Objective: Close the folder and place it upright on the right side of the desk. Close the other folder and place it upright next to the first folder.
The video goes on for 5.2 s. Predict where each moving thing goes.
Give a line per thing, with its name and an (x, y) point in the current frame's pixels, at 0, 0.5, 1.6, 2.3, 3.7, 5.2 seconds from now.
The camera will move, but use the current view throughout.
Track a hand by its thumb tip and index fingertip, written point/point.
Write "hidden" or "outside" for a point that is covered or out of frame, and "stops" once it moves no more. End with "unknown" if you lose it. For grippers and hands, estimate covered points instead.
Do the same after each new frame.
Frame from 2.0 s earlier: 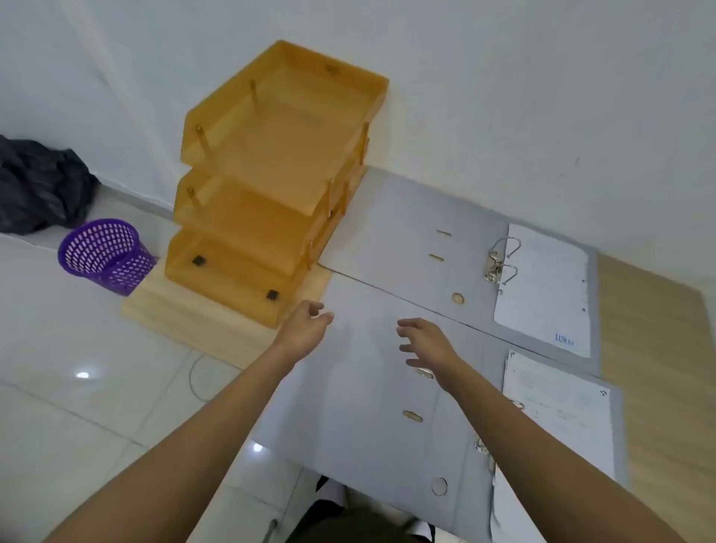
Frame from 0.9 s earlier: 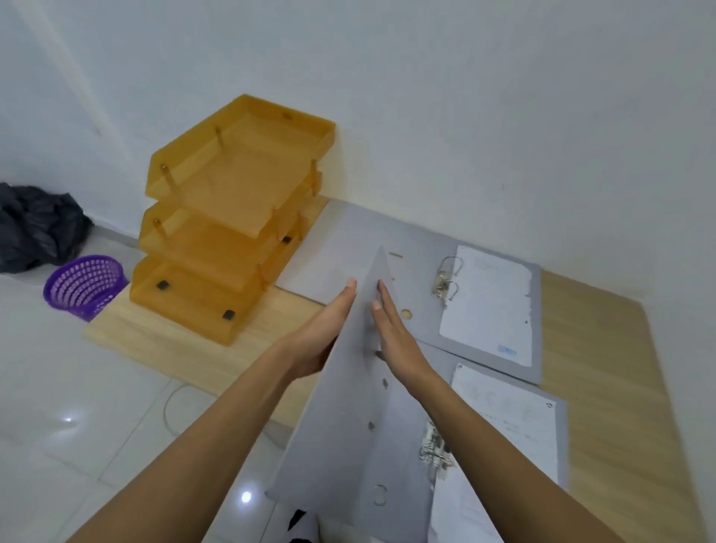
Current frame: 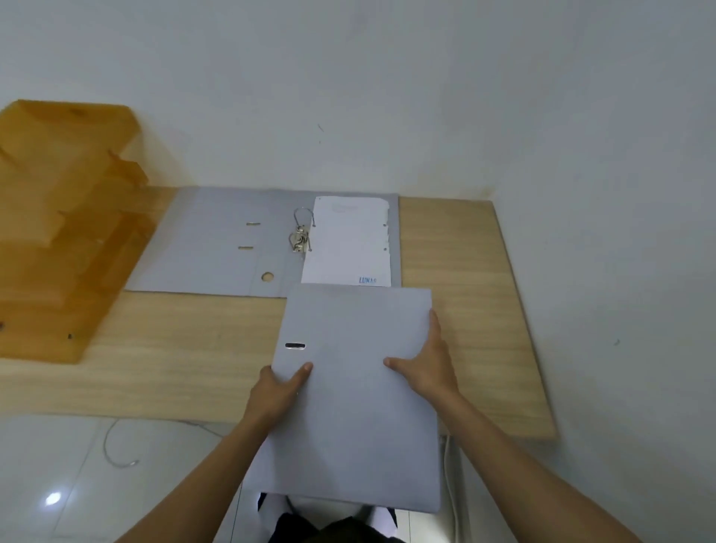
grey lever arch folder: (352, 392) (360, 397) (428, 302) (517, 244) (525, 202) hidden
left hand: (310, 363)/(282, 369) (329, 385)/(295, 374) (426, 295)/(435, 267) (516, 282)/(509, 211) (517, 245)/(507, 229) (165, 293)/(179, 303)
right hand: (382, 359)/(431, 310) (357, 395)/(372, 356) (431, 250)/(446, 232) (527, 261)/(553, 221) (533, 248)/(546, 228) (220, 284)/(228, 264)

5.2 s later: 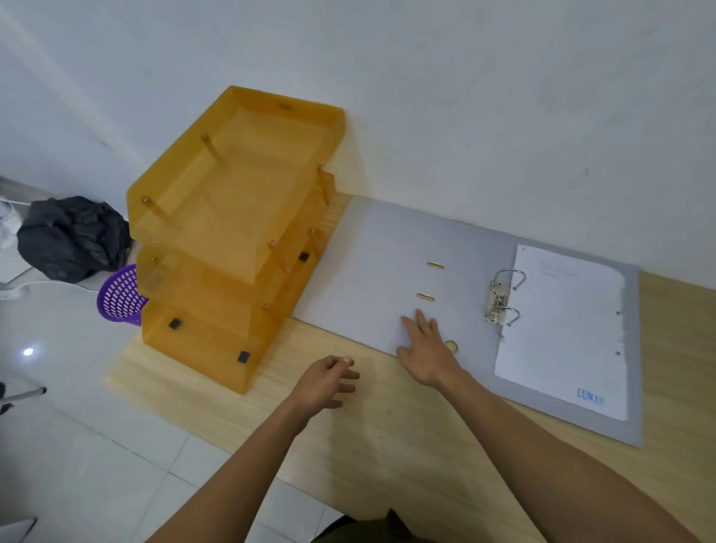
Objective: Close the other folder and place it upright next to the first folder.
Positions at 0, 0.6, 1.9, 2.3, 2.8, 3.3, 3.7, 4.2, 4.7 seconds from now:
grey lever arch folder: (470, 308) (476, 354) (513, 374) (508, 355) (527, 376) (526, 391) (537, 400) (594, 386) (708, 359)
left hand: (348, 356)/(355, 364) (338, 362)/(317, 345) (448, 296)/(455, 275) (510, 358)/(467, 322) (516, 401)/(477, 384) (523, 417)/(476, 385) (515, 387)/(521, 412) outside/(699, 414) outside
right hand: (399, 347)/(406, 316) (398, 381)/(407, 354) (462, 310)/(449, 280) (588, 353)/(571, 318) (613, 405)/(668, 364) (582, 447)/(589, 401) (606, 437)/(611, 408) outside/(688, 383) outside

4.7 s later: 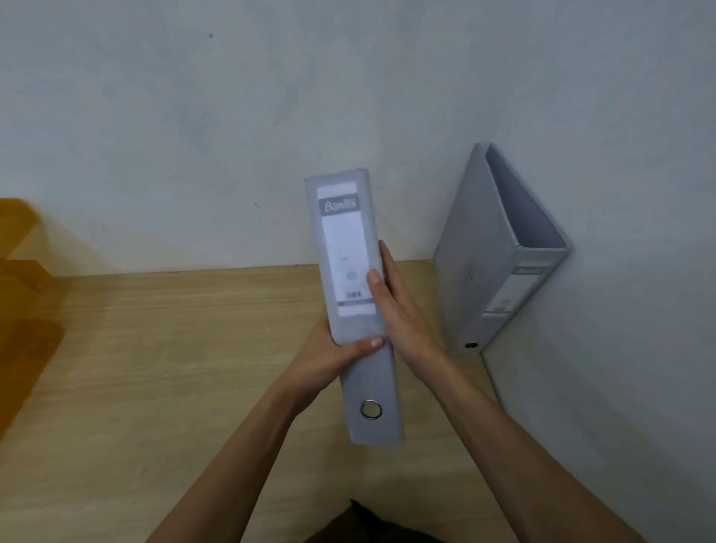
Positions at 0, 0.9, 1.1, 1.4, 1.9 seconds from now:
grey lever arch folder: (356, 305) (459, 291) (466, 282) (474, 268) (469, 254)
left hand: (381, 335)/(368, 297) (462, 343)/(433, 269) (466, 335)/(436, 266) (467, 323)/(443, 262) (464, 307)/(442, 255)
right hand: (367, 269)/(378, 238) (479, 317)/(477, 295) (484, 311)/(488, 290) (489, 302)/(500, 284) (485, 288)/(497, 297)

